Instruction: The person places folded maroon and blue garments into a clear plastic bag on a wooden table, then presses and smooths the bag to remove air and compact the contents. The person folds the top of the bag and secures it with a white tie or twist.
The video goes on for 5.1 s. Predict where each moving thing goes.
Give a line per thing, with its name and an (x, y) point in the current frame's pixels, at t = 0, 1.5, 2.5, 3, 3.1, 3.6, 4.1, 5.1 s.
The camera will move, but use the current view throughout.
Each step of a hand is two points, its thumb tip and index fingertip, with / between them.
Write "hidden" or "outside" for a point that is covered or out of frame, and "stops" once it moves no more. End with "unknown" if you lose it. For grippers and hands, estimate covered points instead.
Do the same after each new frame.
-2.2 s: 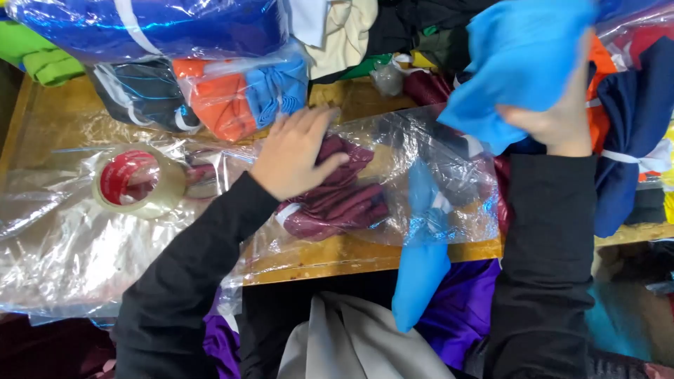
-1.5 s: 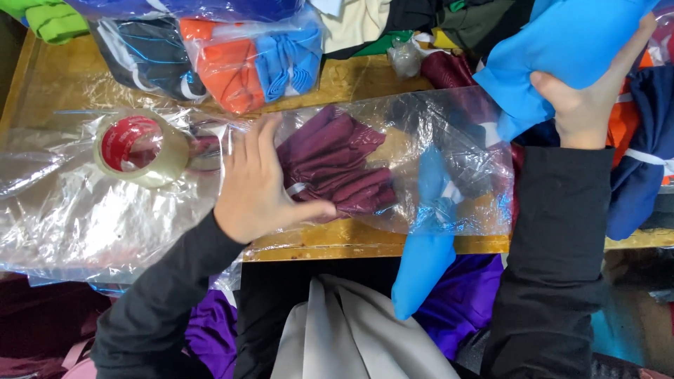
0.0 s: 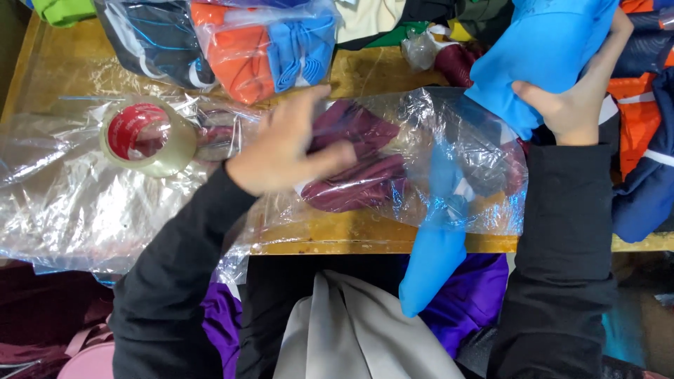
clear plastic bag: (400, 160) (391, 146) (382, 154) (376, 131) (376, 126) (378, 109) (375, 124) (381, 159)
maroon fabric bundle: (350, 158) (330, 153) (328, 159) (320, 142) (318, 140) (301, 139) (305, 141) (285, 157)
large light blue fabric bundle: (542, 58) (525, 60) (514, 109) (504, 120) stops
left hand: (354, 151)/(328, 84) (279, 120)/(270, 94) (274, 148)/(246, 162) (261, 131)/(252, 114) (258, 132)/(248, 114) (228, 135)/(221, 118) (236, 134)/(223, 112) (236, 136)/(230, 116)
right hand: (513, 80)/(601, 6) (499, 91)/(582, 9) (509, 147)/(532, 51) (534, 122)/(536, 104) (508, 122)/(519, 112) (511, 86)/(536, 83) (512, 142)/(521, 138) (330, 172)/(312, 162)

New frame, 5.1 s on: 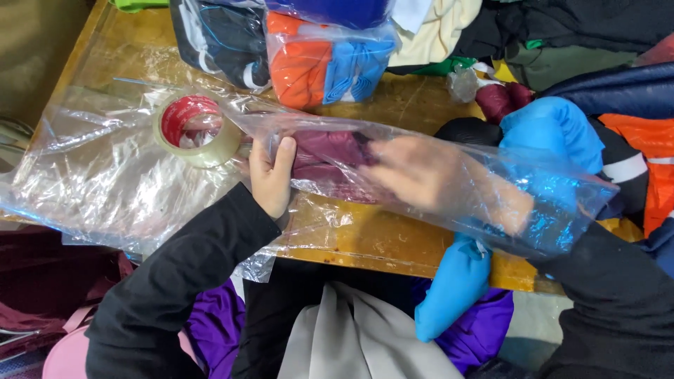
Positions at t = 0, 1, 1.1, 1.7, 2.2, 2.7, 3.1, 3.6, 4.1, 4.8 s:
clear plastic bag: (427, 179) (405, 183) (404, 182) (405, 184) (406, 182) (408, 188) (410, 184) (411, 184) (408, 185) (410, 189)
maroon fabric bundle: (333, 163) (317, 167) (315, 166) (312, 168) (317, 169) (323, 174) (327, 173) (327, 173) (320, 171) (328, 182)
left hand: (286, 137)/(283, 117) (305, 150)/(307, 134) (303, 151)/(305, 134) (266, 138)/(288, 134) (281, 133)/(268, 142) (288, 185)/(302, 126) (326, 201)/(318, 148) (319, 196)/(313, 143) (319, 202)/(313, 146) (319, 199)/(314, 154)
right hand: (377, 184)/(363, 172) (344, 192)/(336, 178) (340, 198)/(339, 184) (335, 204)/(353, 195) (350, 190)/(368, 185) (350, 189)/(365, 185) (353, 198)/(355, 173) (341, 202)/(333, 136) (348, 196)/(334, 147) (347, 214)/(332, 172)

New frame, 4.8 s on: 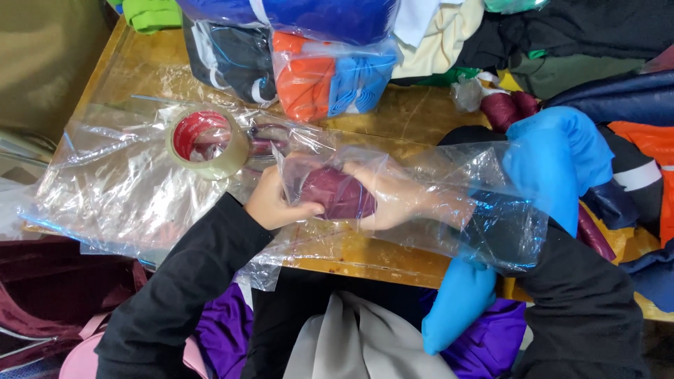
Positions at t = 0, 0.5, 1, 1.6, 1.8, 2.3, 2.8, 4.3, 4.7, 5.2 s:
left hand: (326, 211)/(321, 166) (327, 233)/(327, 160) (328, 210)/(324, 168) (326, 203)/(321, 164) (325, 203)/(321, 165) (326, 203)/(321, 164) (330, 206)/(325, 164) (341, 203)/(333, 165) stops
right hand: (354, 225)/(339, 184) (333, 229)/(313, 173) (334, 226)/(320, 167) (356, 225)/(341, 174) (351, 233)/(330, 168) (355, 226)/(340, 171) (362, 196)/(346, 166) (346, 201)/(344, 173) stops

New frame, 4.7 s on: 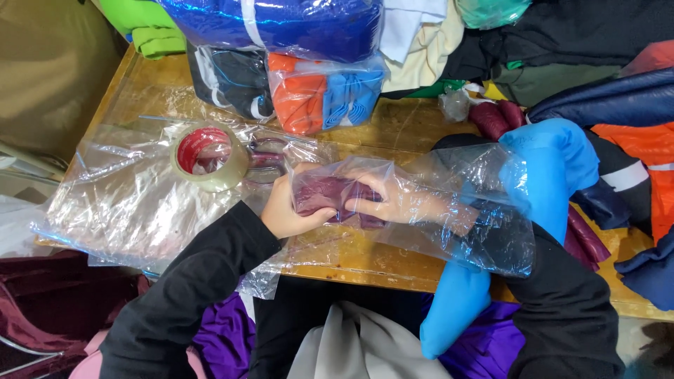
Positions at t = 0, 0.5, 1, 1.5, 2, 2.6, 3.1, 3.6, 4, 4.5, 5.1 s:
left hand: (334, 212)/(326, 173) (332, 209)/(325, 173) (333, 209)/(326, 175) (334, 209)/(326, 173) (340, 208)/(332, 173) (340, 196)/(335, 161) (334, 185)/(328, 174) (335, 194)/(327, 180) (334, 198)/(327, 181) (330, 205)/(322, 175) (324, 202)/(318, 171)
right hand: (339, 209)/(339, 179) (337, 208)/(337, 179) (335, 209)/(334, 176) (336, 206)/(336, 177) (335, 187)/(341, 174) (348, 195)/(334, 167) (347, 191)/(325, 178) (347, 222)/(327, 189) (356, 237)/(330, 190) (366, 225)/(320, 190) (363, 222)/(336, 199)

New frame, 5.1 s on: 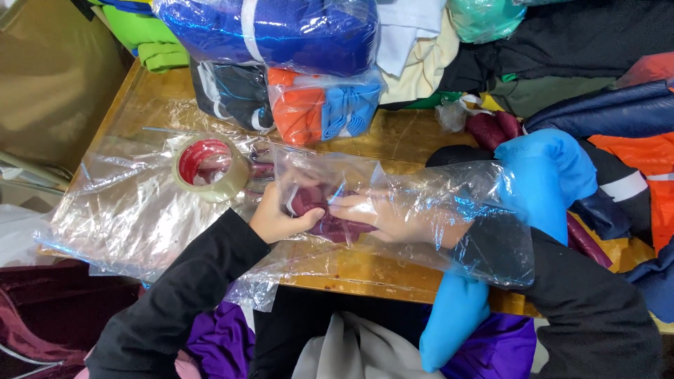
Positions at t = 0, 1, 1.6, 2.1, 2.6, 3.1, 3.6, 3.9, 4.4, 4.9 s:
clear plastic bag: (409, 214) (392, 209) (390, 200) (395, 189) (390, 192) (399, 208) (414, 207) (411, 210) (408, 214) (402, 204)
maroon fabric bundle: (329, 216) (341, 210) (338, 206) (338, 203) (338, 206) (338, 211) (323, 217) (318, 214) stops
large light blue fabric bundle: (541, 182) (541, 182) (537, 206) (614, 211) (540, 248) (447, 232) (387, 218) (399, 219) (405, 236) (389, 206)
left hand: (323, 213)/(318, 184) (318, 206)/(312, 188) (315, 197)/(307, 184) (313, 193)/(304, 180) (313, 194)/(305, 182) (319, 209)/(311, 185) (330, 220)/(323, 188) (313, 229)/(265, 181) (430, 200)/(409, 181) (338, 199)/(333, 175)
right hand: (363, 233)/(336, 211) (606, 190)/(613, 181) (531, 216)/(578, 128) (613, 224)/(666, 136) (558, 253)/(525, 179) (464, 210)/(448, 200) (406, 201)/(392, 192) (419, 205)/(402, 203) (424, 181)/(416, 189) (414, 173)/(403, 173)

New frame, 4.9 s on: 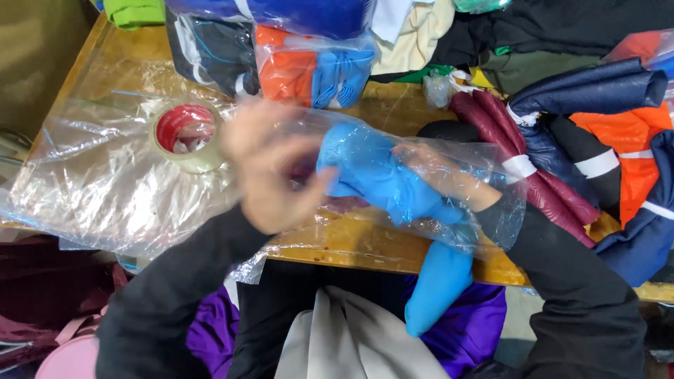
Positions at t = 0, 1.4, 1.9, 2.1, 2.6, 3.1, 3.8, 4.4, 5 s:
clear plastic bag: (390, 179) (405, 185) (400, 180) (398, 181) (401, 168) (388, 168) (467, 138) (458, 180) (434, 95)
maroon fabric bundle: (314, 177) (346, 206) (293, 167) (289, 166) (328, 191) (334, 192) (364, 186) (382, 200) (380, 175)
large light blue fabric bundle: (381, 177) (403, 185) (379, 172) (361, 165) (370, 160) (337, 142) (387, 130) (368, 153) (367, 124)
left hand: (332, 167)/(327, 141) (399, 185)/(377, 137) (409, 181)/(384, 144) (408, 170)/(381, 145) (396, 150)/(367, 126) (397, 145)/(368, 129) (412, 137)/(381, 90) (426, 179)/(409, 125) (356, 91)/(349, 95)
right hand: (403, 148)/(391, 148) (403, 182)/(387, 144) (384, 170)/(376, 132) (377, 166)/(363, 143) (391, 189)/(385, 148) (356, 164)/(372, 143) (437, 151)/(413, 83) (412, 181)/(398, 151) (527, 104)/(487, 91)

